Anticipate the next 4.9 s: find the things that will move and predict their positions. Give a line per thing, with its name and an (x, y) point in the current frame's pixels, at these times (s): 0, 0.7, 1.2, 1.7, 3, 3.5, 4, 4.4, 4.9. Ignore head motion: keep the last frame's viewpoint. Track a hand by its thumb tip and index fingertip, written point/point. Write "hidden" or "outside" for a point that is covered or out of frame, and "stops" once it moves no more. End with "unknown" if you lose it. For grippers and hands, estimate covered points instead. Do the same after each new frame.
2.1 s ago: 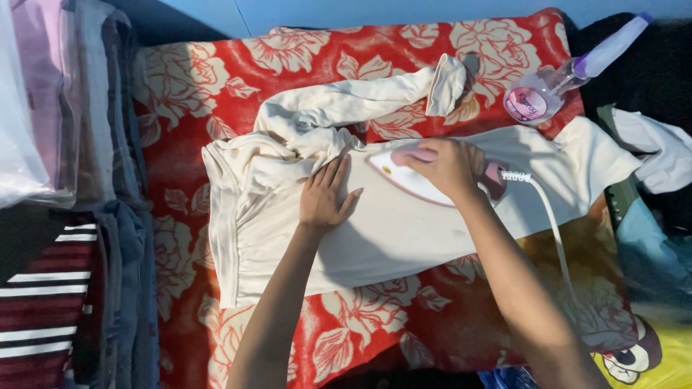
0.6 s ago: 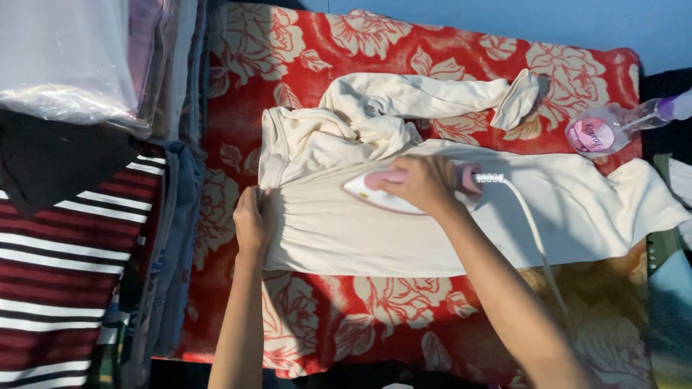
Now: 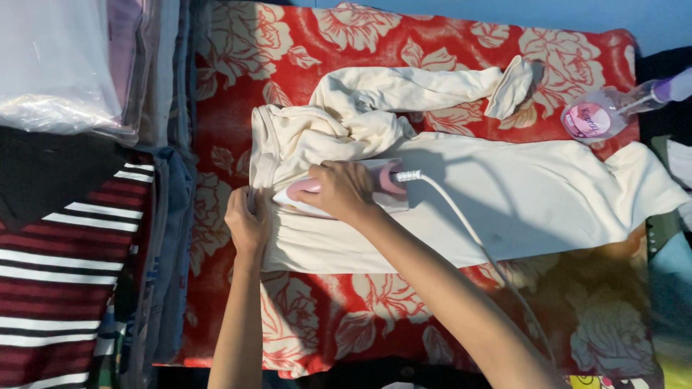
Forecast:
pink and white clothes iron: (341, 189) (543, 220) (363, 229) (543, 236) (600, 256) (410, 272) (611, 251) (451, 242) (592, 266)
left hand: (261, 191)/(253, 190) (265, 208)/(253, 217) (261, 209)/(255, 219) (266, 216)/(257, 226) (268, 229)/(264, 239) (267, 222)/(261, 238) (264, 223)/(255, 235) (266, 223)/(258, 233) (268, 219)/(256, 235)
right hand: (298, 200)/(318, 184) (512, 199)/(532, 192) (311, 232)/(333, 220) (507, 201)/(534, 201) (575, 210)/(599, 216) (355, 276)/(375, 261) (587, 197)/(598, 217) (399, 212)/(411, 206) (580, 210)/(588, 234)

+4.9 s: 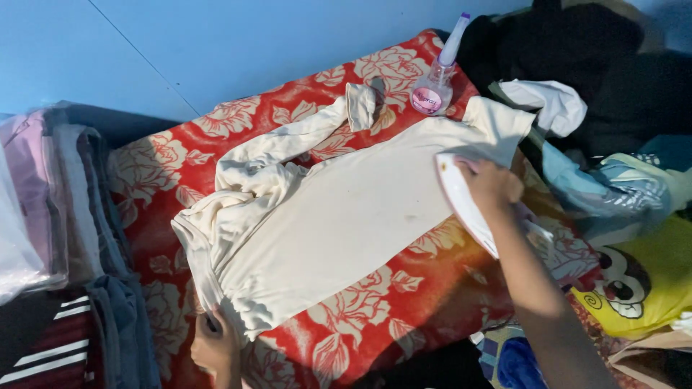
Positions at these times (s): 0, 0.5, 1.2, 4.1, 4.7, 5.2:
pink and white clothes iron: (478, 200) (543, 232) stops
cream jogger pants: (327, 211) (352, 230) (326, 242) (429, 139) (419, 181) (379, 132)
left hand: (216, 305)/(213, 326) (359, 347)/(356, 342) (251, 298)/(249, 284) (260, 231)/(252, 242) (278, 223)/(262, 215) (133, 183)/(134, 176)
right hand: (457, 162)/(478, 176) (472, 200)/(483, 184) (379, 223)/(363, 199) (630, 98)/(631, 82) (466, 223)/(475, 221) (567, 80)/(562, 84)

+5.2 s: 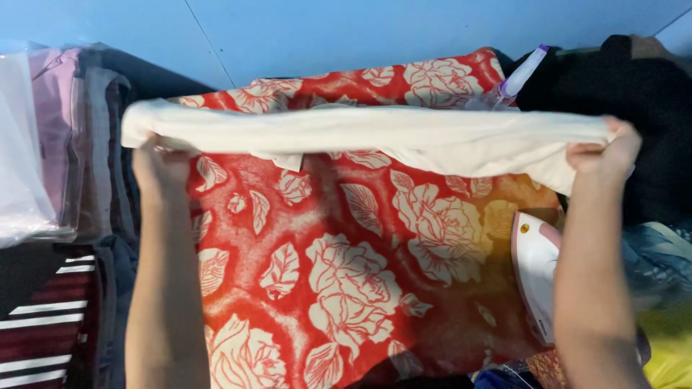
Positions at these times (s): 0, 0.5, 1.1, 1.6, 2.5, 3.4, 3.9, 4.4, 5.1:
pink and white clothes iron: (541, 272) (541, 272) (541, 272) (541, 272) (484, 307) (476, 314) stops
cream jogger pants: (411, 135) (437, 159) (445, 168) (427, 153) (437, 190) (426, 184) (399, 185) (412, 181) (412, 181)
left hand: (154, 134)/(156, 127) (176, 248)/(178, 240) (214, 270)/(212, 256) (174, 229)/(187, 241) (205, 279)/(200, 290) (172, 295)/(167, 302) (184, 296)/(166, 300) (170, 292)/(170, 294) (174, 298)/(169, 297)
right hand: (613, 122)/(605, 125) (582, 146)/(582, 149) (586, 175)/(585, 170) (676, 95)/(672, 87) (483, 269)/(483, 263) (453, 138)/(453, 131) (445, 194)/(454, 182) (442, 281)/(446, 281) (444, 239)/(445, 236)

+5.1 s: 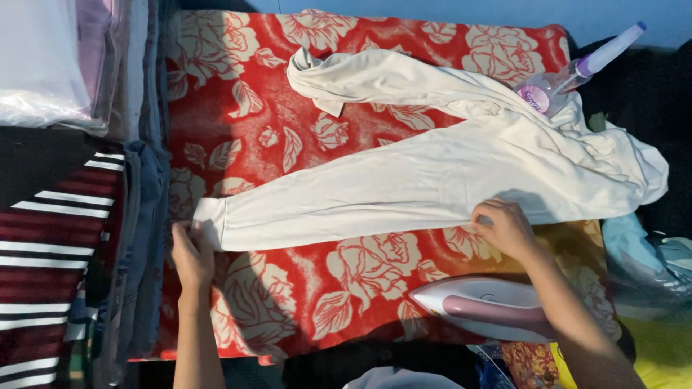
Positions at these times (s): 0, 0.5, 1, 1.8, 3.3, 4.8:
pink and white clothes iron: (487, 308) (487, 308) (487, 308) (487, 308) (487, 308) (463, 198)
clear spray bottle with purple nozzle: (564, 80) (564, 80) (575, 41) (544, 280) (641, 270) (641, 270)
left hand: (196, 228)/(191, 226) (203, 215)/(195, 234) (197, 226)/(189, 226) (193, 219)/(186, 220) (207, 214)/(199, 215) (198, 212)/(194, 215)
right hand: (473, 228)/(476, 225) (523, 154)/(550, 129) (593, 9)/outside (496, 257)/(486, 243) (519, 232)/(517, 226) (445, 169)/(471, 189)

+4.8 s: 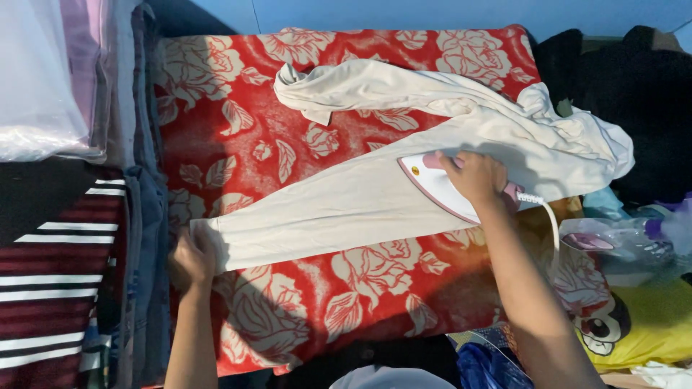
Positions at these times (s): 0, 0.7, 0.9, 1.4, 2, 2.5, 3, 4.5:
pink and white clothes iron: (456, 186) (465, 198) (461, 207) (454, 189) (448, 185) (444, 200) (438, 208) (418, 203)
cream jogger pants: (449, 153) (447, 154) (443, 153) (448, 150) (448, 145) (448, 150) (449, 152) (407, 162)
left hand: (200, 230)/(195, 233) (186, 231)/(189, 240) (188, 231)/(187, 239) (311, 239)/(313, 239) (359, 236)/(355, 237) (361, 247)/(356, 247) (319, 257)/(310, 251) (195, 261)/(185, 253)
right hand: (438, 159)/(464, 175) (446, 187)/(472, 196) (441, 198)/(466, 203) (437, 161)/(460, 178) (432, 159)/(452, 170) (425, 187)/(449, 192) (415, 201)/(441, 206) (384, 186)/(406, 193)

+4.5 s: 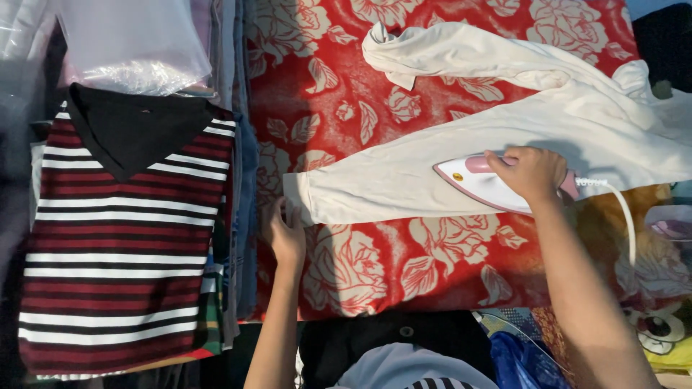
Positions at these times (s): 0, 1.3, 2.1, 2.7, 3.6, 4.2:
pink and white clothes iron: (503, 182) (499, 189) (450, 199) (415, 196) (423, 182) (455, 178)
left hand: (295, 208)/(285, 199) (278, 206)/(277, 203) (301, 206)/(282, 204) (296, 188)/(284, 197) (288, 191)/(289, 202) (289, 190)/(289, 196)
right hand: (487, 156)/(510, 166) (479, 179)/(506, 187) (425, 190)/(451, 198) (382, 195)/(406, 194) (392, 170)/(417, 172) (427, 172)/(446, 173)

